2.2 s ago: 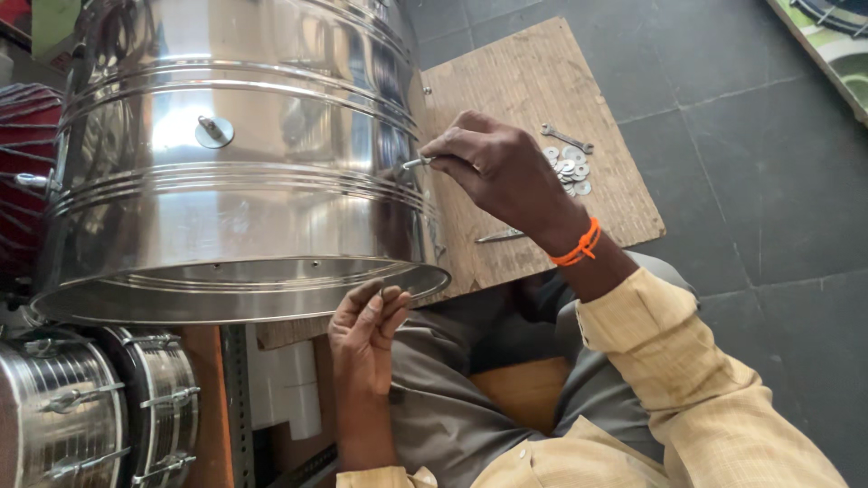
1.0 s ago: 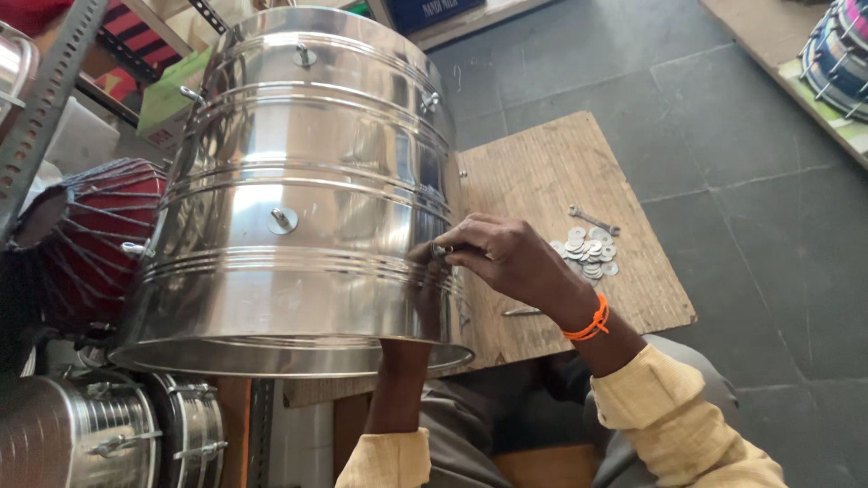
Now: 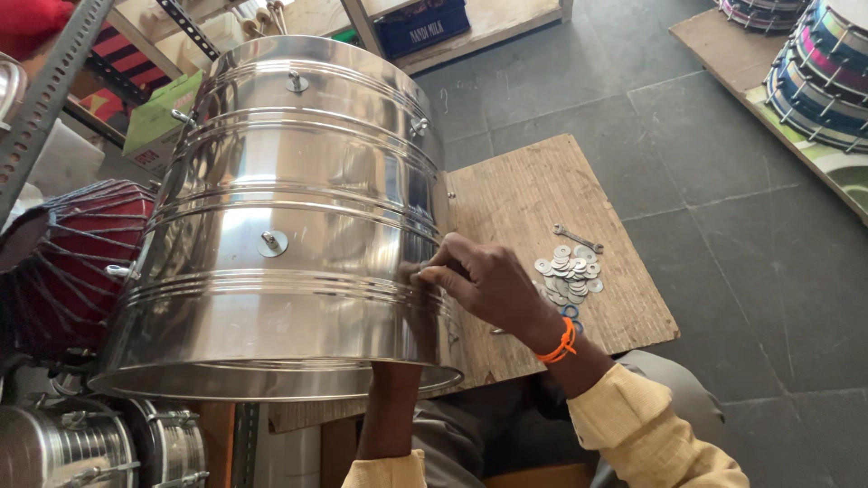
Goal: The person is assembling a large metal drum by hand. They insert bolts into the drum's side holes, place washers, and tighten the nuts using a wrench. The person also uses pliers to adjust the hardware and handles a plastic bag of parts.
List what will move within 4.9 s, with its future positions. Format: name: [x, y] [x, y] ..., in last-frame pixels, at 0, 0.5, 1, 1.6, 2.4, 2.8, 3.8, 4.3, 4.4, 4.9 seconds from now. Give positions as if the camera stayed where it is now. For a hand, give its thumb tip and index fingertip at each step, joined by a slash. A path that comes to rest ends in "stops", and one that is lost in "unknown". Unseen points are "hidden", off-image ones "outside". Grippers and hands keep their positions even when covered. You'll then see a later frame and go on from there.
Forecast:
left hand: [393, 299]/[420, 279] [422, 279]/[425, 270] [420, 277]/[433, 265] [426, 281]/[430, 266] [423, 279]/[430, 271] [413, 289]/[424, 279] [416, 305]/[419, 280] [399, 300]/[399, 273] [404, 304]/[404, 275] [411, 305]/[408, 275]
right hand: [427, 275]/[443, 271] [431, 273]/[429, 264] [429, 269]/[426, 262] [432, 274]/[429, 259] [431, 275]/[438, 266] [435, 274]/[452, 269] [429, 275]/[441, 270] stops

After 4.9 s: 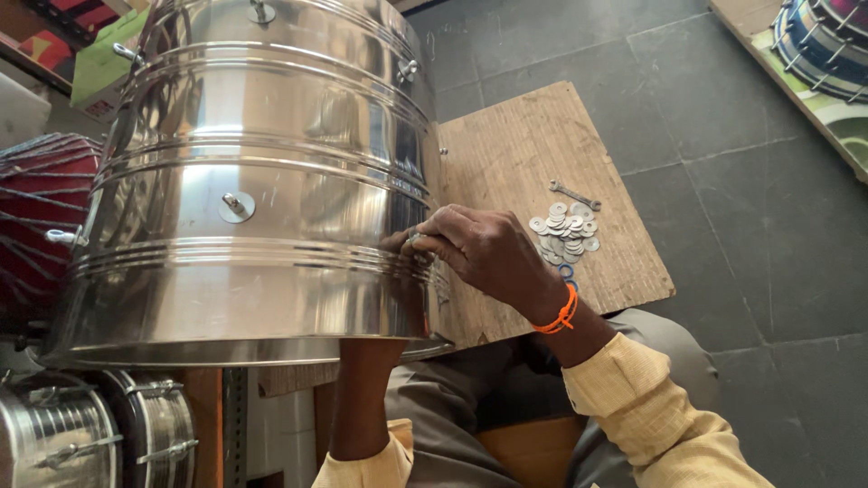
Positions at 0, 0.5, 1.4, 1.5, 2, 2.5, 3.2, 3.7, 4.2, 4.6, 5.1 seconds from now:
large steel drum shell: [252, 171] [252, 171] [252, 171] [252, 171] [252, 171] [257, 192] [224, 221] [231, 253] [230, 260] [229, 263] [226, 276]
eye bolt with washer: [412, 239] [414, 238] [417, 234] [415, 239] [421, 233] [437, 217] [445, 211] [455, 204] [444, 208] [450, 206] [463, 197]
left hand: [401, 275]/[397, 241] [397, 277]/[394, 244] [412, 265]/[408, 238] [413, 254]/[413, 237] [389, 269]/[397, 234] [382, 274]/[401, 251] [445, 293]/[425, 251] [441, 296]/[436, 289] [443, 293]/[437, 292] [448, 290]/[438, 297] [433, 295]/[395, 258]
right hand: [417, 243]/[431, 236] [418, 241]/[432, 235] [421, 240]/[435, 234] [420, 242]/[434, 236] [425, 237]/[421, 223] [425, 227]/[439, 214] [437, 247]/[436, 217] [436, 238]/[439, 222] [426, 243]/[427, 222] [433, 232]/[432, 213] [432, 214]/[451, 225]

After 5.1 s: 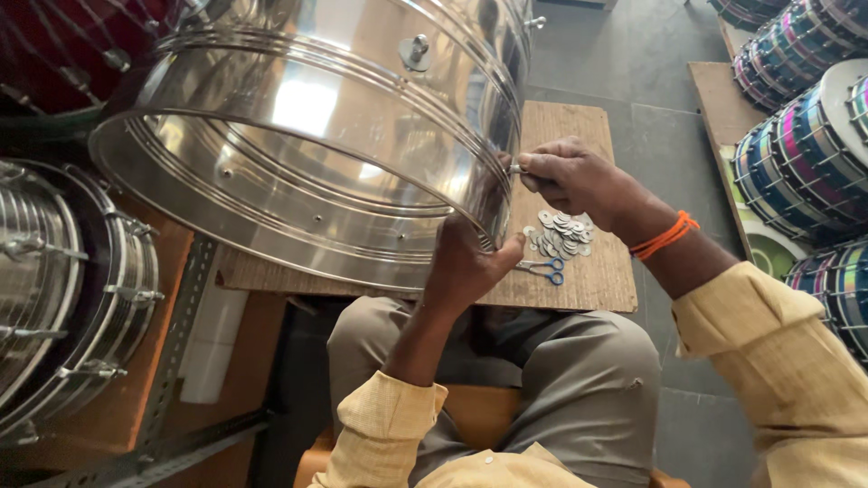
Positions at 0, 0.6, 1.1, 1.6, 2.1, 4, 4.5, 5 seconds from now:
large steel drum shell: [332, 108] [328, 104] [317, 91] [340, 72] [400, 115] [410, 121] [416, 126] [424, 121]
eye bolt with washer: [518, 168] [517, 173] [513, 161] outside stops
left hand: [518, 235]/[502, 182] [514, 251]/[502, 211] [513, 239]/[505, 174] [504, 252]/[471, 262] [483, 183]/[451, 150] [504, 277]/[480, 258] [498, 273]/[468, 256] [498, 273]/[471, 267]
right hand: [519, 163]/[526, 184] [530, 173]/[546, 162] [508, 156]/[514, 194] [557, 254]/[555, 260] [591, 257]/[590, 258] [554, 177]/[554, 172] unknown

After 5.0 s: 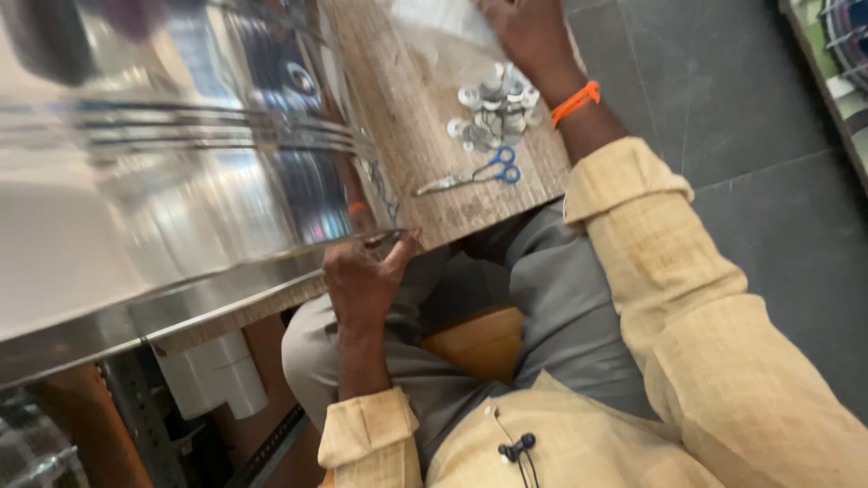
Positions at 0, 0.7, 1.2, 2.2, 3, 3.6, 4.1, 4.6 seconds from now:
large steel drum shell: [170, 156] [144, 132] [83, 65] stops
translucent plastic bag: hidden [444, 31] outside [537, 71] outside outside outside outside
handful of small eye bolts: hidden [457, 96] [449, 106] [435, 126] [462, 86] [491, 64] [507, 41] [494, 60]
left hand: [414, 234]/[386, 239] [415, 236]/[383, 234] [444, 263]/[444, 265] [427, 125]/[434, 111] outside [362, 19]/[352, 15] [383, 54]/[372, 36] [449, 292]/[454, 269]

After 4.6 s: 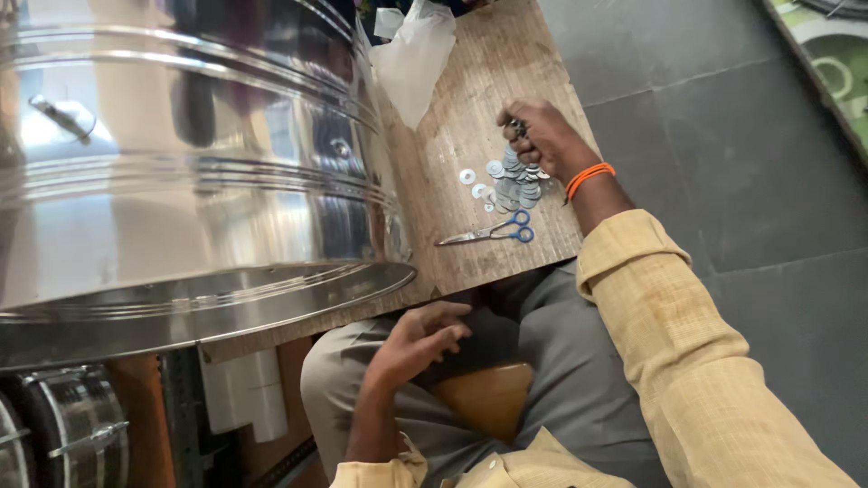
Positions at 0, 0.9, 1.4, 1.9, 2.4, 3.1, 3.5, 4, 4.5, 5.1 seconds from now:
handful of small eye bolts: [518, 129] [485, 127] [469, 126] [478, 131] stops
small steel eye bolt: hidden hidden hidden hidden hidden [589, 111] [589, 126] [542, 166] hidden hidden
left hand: [461, 328]/[469, 308] [478, 329]/[480, 311] [468, 324]/[466, 305] [460, 321]/[458, 302] [482, 321]/[479, 305] [488, 291]/[484, 281] [381, 238]/[379, 235] [307, 296]/[279, 277] [377, 252]/[364, 217] [397, 235]/[389, 182]
right hand: [509, 107]/[505, 122] [500, 132]/[489, 119] [475, 137]/[467, 113] [474, 123]/[463, 120] [505, 127]/[509, 129] [574, 112]/[573, 102] [576, 140]/[575, 117] [537, 175]/[529, 144] [584, 165]/[579, 169] [592, 184]/[578, 187]

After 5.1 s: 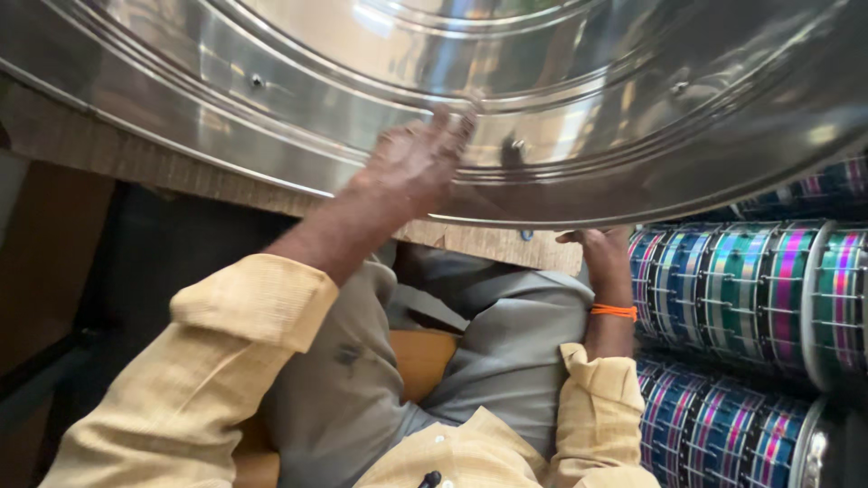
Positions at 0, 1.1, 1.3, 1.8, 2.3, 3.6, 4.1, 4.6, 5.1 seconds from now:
small steel eye bolt: hidden [607, 189] [586, 194] [437, 251] [444, 279] [444, 278] [448, 271] [435, 272] [455, 263]
left hand: [436, 157]/[473, 108] [469, 105]/[473, 84] [456, 155]/[461, 144] [433, 263]/[429, 245] [440, 282]/[434, 269] [441, 278]/[437, 273] [434, 278]/[433, 273] [435, 276]/[430, 269] [415, 269]/[422, 268]
right hand: [578, 216]/[565, 213] [609, 182]/[597, 181] [578, 198]/[571, 192] [445, 256]/[446, 253] [449, 265]/[445, 272] [450, 283]/[450, 276] [449, 278]/[448, 269] [443, 274]/[440, 268] [457, 268]/[451, 255]

